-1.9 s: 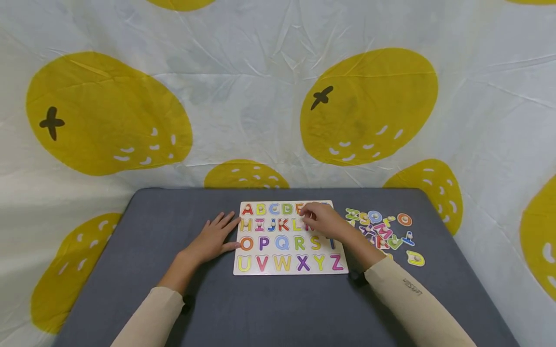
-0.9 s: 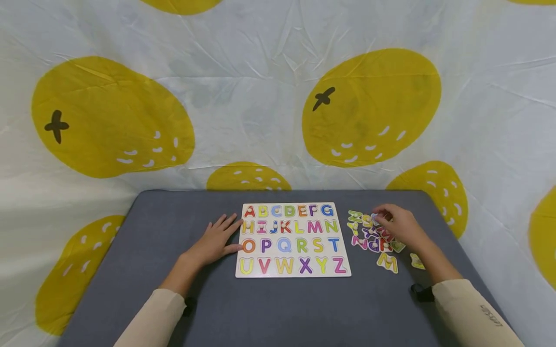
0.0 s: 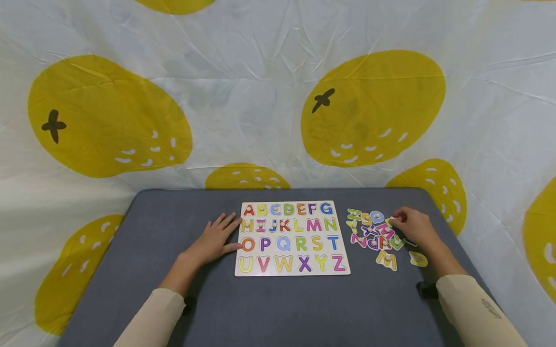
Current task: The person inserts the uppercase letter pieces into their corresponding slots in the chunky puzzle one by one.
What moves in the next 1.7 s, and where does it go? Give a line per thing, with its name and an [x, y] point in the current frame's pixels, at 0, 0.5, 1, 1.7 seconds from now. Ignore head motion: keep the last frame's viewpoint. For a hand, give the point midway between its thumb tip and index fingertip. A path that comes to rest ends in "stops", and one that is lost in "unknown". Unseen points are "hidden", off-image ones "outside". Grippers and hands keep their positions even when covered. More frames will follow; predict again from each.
yellow-green letter L piece: [391, 221] [389, 221] [373, 217] [331, 218]
right hand: [398, 221] [396, 219] [378, 215] [337, 216]

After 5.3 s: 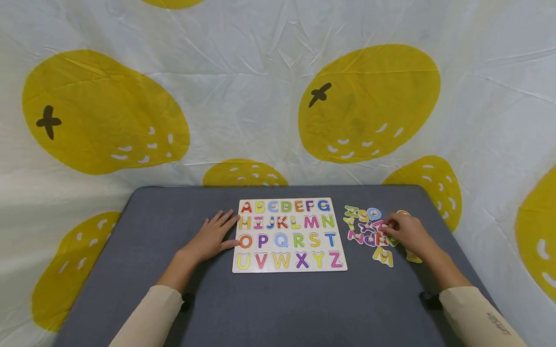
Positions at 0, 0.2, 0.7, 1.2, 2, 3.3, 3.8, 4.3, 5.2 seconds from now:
pink letter M piece: [381, 227] [381, 227] [373, 219] [345, 216] [311, 221] stops
green letter N piece: [352, 211] [352, 211] [352, 211] [352, 211] [352, 211] hidden [350, 212] [350, 211] [327, 220]
right hand: [389, 229] [389, 228] [380, 222] [352, 218] [316, 221] [348, 214] [356, 212] [356, 211] [334, 221]

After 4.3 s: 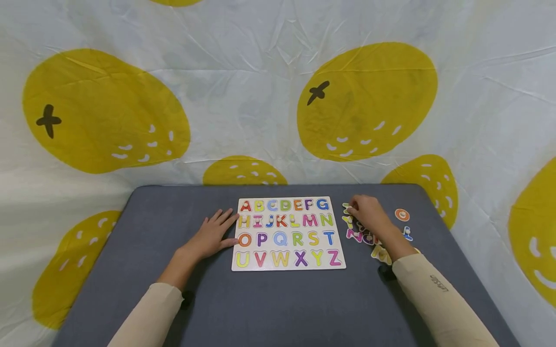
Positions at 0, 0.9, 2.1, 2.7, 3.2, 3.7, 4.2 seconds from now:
green letter N piece: [348, 209] [326, 218] stops
orange letter O piece: [401, 215] [401, 215] [401, 215] [401, 215] [400, 214] [398, 212] [361, 207]
right hand: [355, 209] [332, 219] [354, 215] [401, 209] [407, 214] [405, 213] [367, 208]

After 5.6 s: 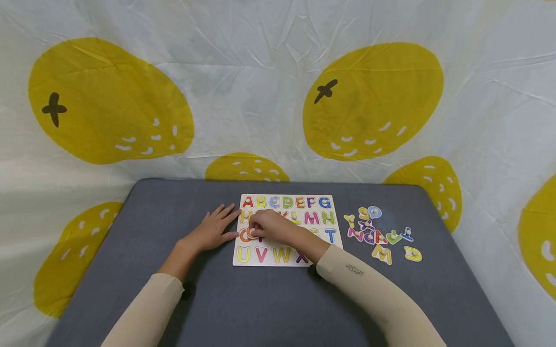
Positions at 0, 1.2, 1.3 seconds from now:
right hand: [255, 233] [269, 229] [273, 228]

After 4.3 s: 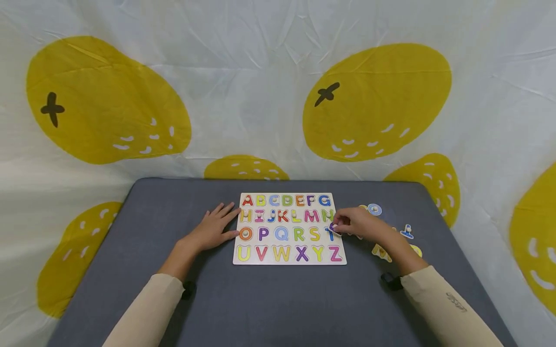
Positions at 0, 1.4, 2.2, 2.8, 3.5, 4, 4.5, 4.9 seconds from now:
purple letter P piece: [334, 228] [263, 233] stops
right hand: [340, 230] [270, 234] [268, 232] [301, 217] [369, 207] [381, 209] stops

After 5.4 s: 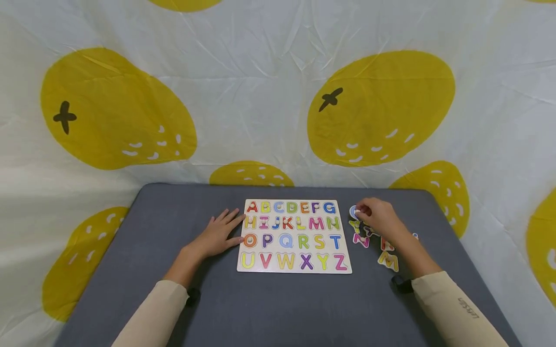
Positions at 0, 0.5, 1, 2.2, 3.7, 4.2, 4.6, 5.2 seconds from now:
light blue letter Q piece: [355, 212] [323, 220] [294, 233] [285, 240] stops
right hand: [363, 214] [328, 222] [299, 233] [288, 242] [356, 229] [389, 237] [401, 242] [403, 243]

